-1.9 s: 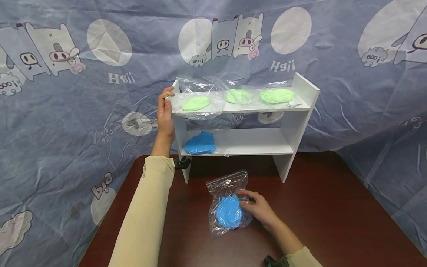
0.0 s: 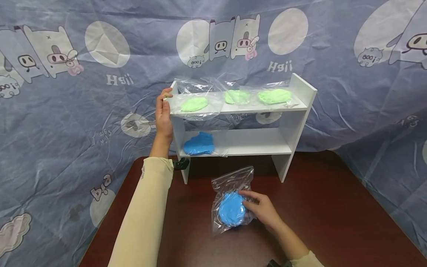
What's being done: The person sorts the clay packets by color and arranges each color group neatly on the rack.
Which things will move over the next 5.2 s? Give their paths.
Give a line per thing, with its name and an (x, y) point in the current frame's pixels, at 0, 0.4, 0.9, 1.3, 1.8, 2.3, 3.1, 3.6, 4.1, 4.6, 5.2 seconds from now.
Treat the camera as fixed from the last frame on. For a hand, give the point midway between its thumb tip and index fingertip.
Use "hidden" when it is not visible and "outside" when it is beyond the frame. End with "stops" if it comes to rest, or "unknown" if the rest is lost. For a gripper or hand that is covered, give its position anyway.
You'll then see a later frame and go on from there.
round blue clay in a clear bag: (232, 208) (232, 208) (233, 206) (233, 204) (241, 191) (250, 171) (252, 151) (251, 147) (251, 145) (249, 143) (246, 144)
right hand: (245, 199) (246, 198) (247, 195) (249, 192) (258, 180) (269, 161) (270, 142) (269, 138) (267, 136) (265, 135) (262, 135)

